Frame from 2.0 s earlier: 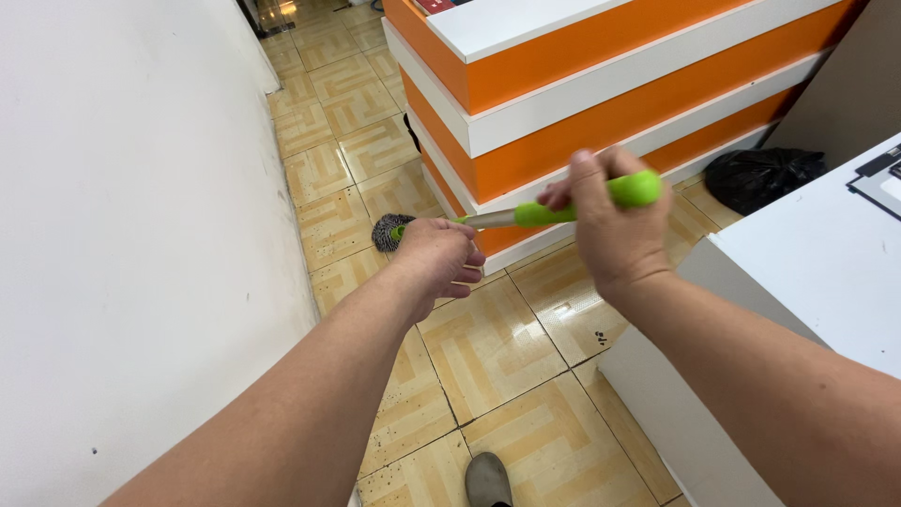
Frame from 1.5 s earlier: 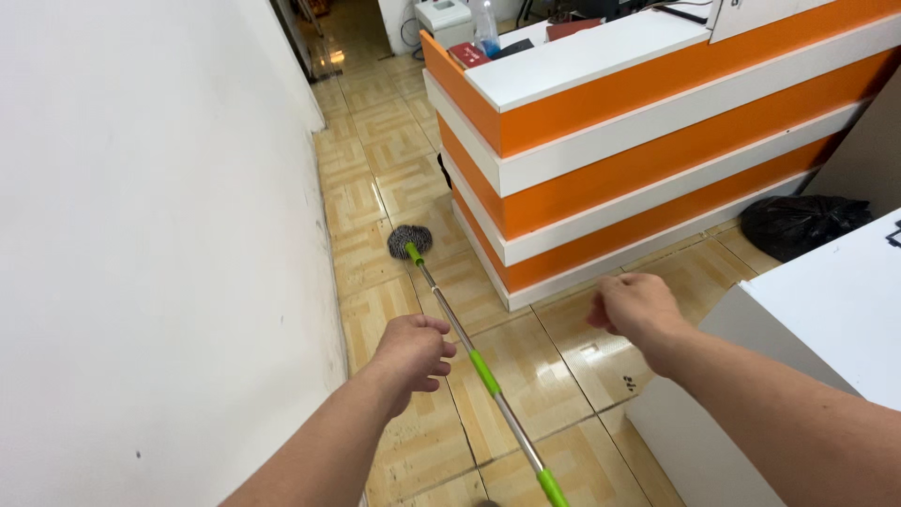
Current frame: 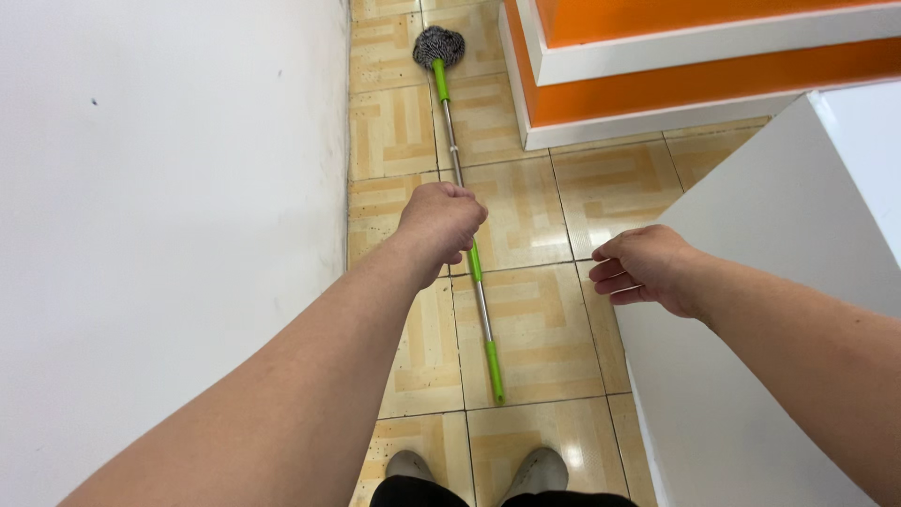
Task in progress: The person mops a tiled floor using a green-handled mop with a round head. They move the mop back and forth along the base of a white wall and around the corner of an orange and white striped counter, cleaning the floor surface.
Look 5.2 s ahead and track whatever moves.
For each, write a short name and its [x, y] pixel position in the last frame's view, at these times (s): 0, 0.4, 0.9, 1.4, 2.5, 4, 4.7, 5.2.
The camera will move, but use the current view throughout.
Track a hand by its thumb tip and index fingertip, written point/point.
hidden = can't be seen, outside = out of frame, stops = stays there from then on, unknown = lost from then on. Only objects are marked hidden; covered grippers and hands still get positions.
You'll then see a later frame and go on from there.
green-handled mop with round head: [473, 256] [473, 256] [473, 256] [482, 261] [481, 118] [475, 11] outside outside
left hand: [476, 215]/[474, 207] [448, 247]/[443, 238] [441, 284]/[439, 278] [448, 306]/[453, 303] [482, 174]/[485, 144] outside outside [362, 25]/[379, 18]
right hand: [606, 245]/[598, 260] [556, 292]/[558, 292] [513, 341]/[524, 345] [508, 385]/[530, 380] [542, 167]/[522, 144] outside outside outside

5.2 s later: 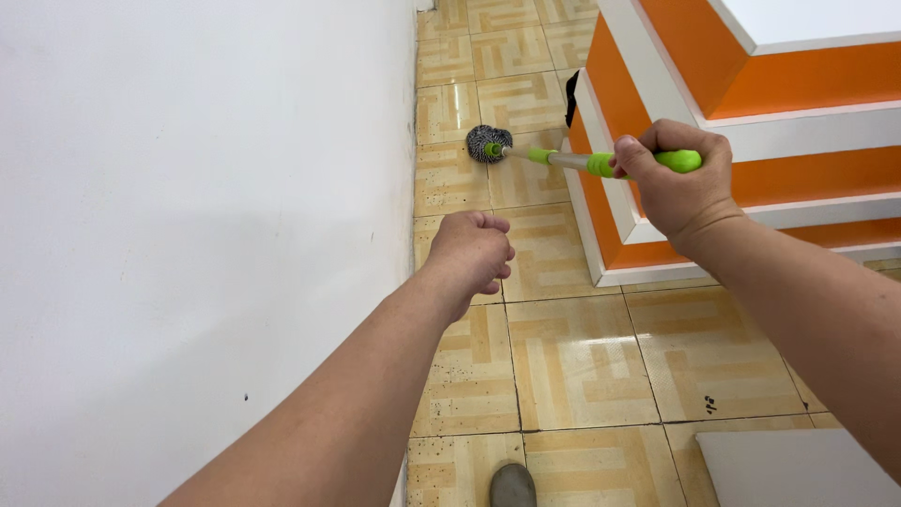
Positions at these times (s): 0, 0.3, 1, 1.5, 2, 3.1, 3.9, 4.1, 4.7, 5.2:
green-handled mop with round head: [541, 155] [641, 269] [658, 307] [621, 181] [607, 185] [897, 398] [727, 316] [826, 385] [666, 260] [635, 188]
left hand: [499, 249]/[506, 233] [563, 289]/[569, 265] [584, 324]/[590, 292] [535, 245]/[546, 232] [544, 199]/[552, 190] [674, 336]/[680, 312] [645, 320]/[651, 301] [676, 330]/[678, 301] [603, 300]/[612, 278] [553, 198]/[565, 186]
right hand: [620, 140]/[626, 173] [838, 240]/[830, 304] [751, 320]/[756, 361] [692, 206]/[699, 224] [721, 179]/[710, 223] outside [857, 352]/[843, 377] outside [766, 298]/[763, 323] [805, 175]/[799, 228]

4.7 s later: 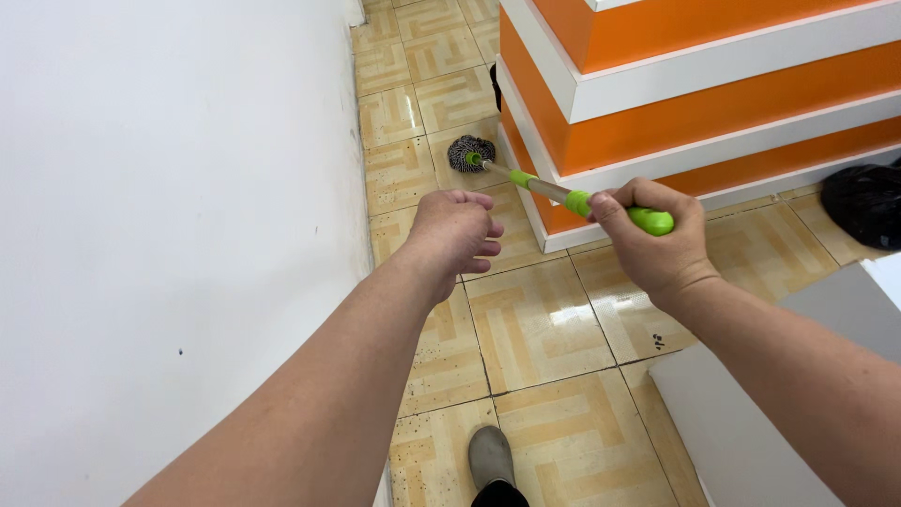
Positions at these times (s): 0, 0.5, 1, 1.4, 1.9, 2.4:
green-handled mop with round head: [521, 179] [482, 120] [495, 102] [490, 107] [492, 142] [574, 230]
left hand: [477, 222]/[489, 206] [431, 146]/[446, 137] [439, 133]/[453, 128] [463, 130]/[480, 121] [478, 163]/[488, 155] [514, 214]/[516, 199]
right hand: [600, 195]/[602, 217] [596, 83]/[600, 127] [661, 55]/[673, 70] [637, 53]/[649, 62] [578, 122]/[584, 143] [850, 116]/[870, 176]

